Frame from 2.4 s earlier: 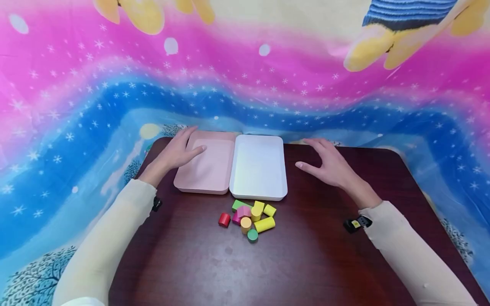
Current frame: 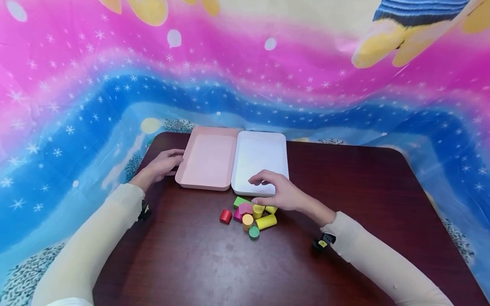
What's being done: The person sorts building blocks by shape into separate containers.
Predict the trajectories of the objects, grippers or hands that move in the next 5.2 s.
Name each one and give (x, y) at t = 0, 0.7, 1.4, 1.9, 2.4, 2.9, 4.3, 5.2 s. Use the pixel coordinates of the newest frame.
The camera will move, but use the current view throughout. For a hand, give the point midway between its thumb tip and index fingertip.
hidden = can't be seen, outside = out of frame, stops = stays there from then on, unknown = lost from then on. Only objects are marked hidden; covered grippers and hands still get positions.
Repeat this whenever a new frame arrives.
orange cylinder block: (247, 222) (247, 222) (247, 222) (247, 222) (247, 222) (247, 221) (240, 202) (238, 183)
right hand: (253, 193) (249, 211) (249, 220) (248, 223) (248, 223) (248, 222) (239, 203) (238, 183)

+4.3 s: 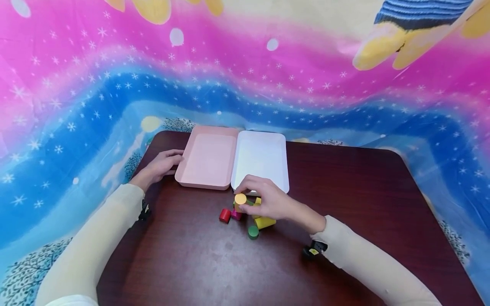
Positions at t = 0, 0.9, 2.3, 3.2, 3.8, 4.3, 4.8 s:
orange cylinder block: (240, 201) (239, 182) (231, 169) (225, 166) (225, 173) (226, 175) (217, 178)
right hand: (239, 202) (239, 182) (231, 167) (225, 163) (224, 171) (225, 175) (229, 171)

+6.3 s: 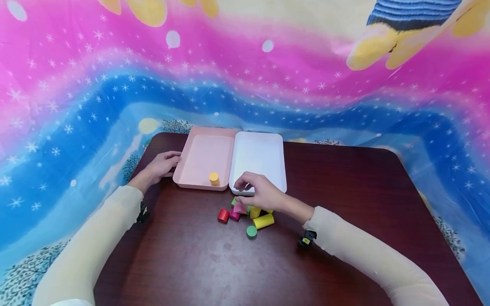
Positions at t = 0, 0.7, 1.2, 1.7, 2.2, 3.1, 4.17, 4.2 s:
pink cube block: (240, 208) (240, 208) (241, 207) (240, 208) (237, 204) (231, 198) (233, 180) (233, 179)
right hand: (238, 195) (239, 205) (240, 208) (240, 208) (237, 204) (231, 198) (234, 181) (234, 180)

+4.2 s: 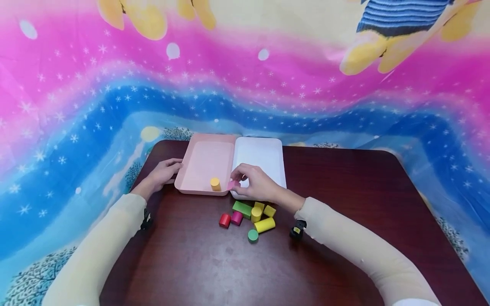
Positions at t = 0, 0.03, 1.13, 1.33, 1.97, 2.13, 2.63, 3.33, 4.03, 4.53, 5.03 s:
pink cube block: (234, 184) (233, 184) (224, 172) (224, 172) (223, 174) (222, 174) (222, 174) (223, 180) stops
right hand: (235, 185) (234, 184) (226, 172) (226, 172) (224, 173) (223, 173) (223, 173) (227, 174) (234, 182) (241, 187) (252, 194)

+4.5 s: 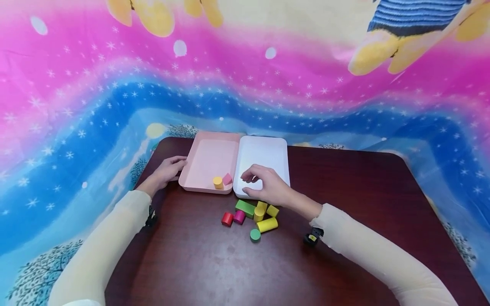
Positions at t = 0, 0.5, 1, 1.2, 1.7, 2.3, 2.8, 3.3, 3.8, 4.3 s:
right hand: (244, 186) (255, 193) (263, 200) (265, 203) (267, 213) (263, 222) (258, 231) (258, 234) stops

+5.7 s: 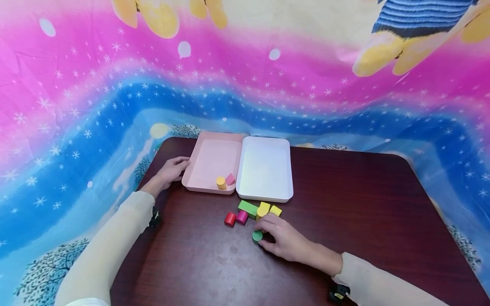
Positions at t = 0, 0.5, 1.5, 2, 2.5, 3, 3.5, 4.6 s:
green cylinder block: (258, 237) (257, 236) (256, 229) (256, 216) (255, 211) (254, 201) (250, 189) (242, 177)
right hand: (259, 239) (258, 238) (257, 230) (256, 218) (256, 212) (255, 201) (251, 189) (243, 177)

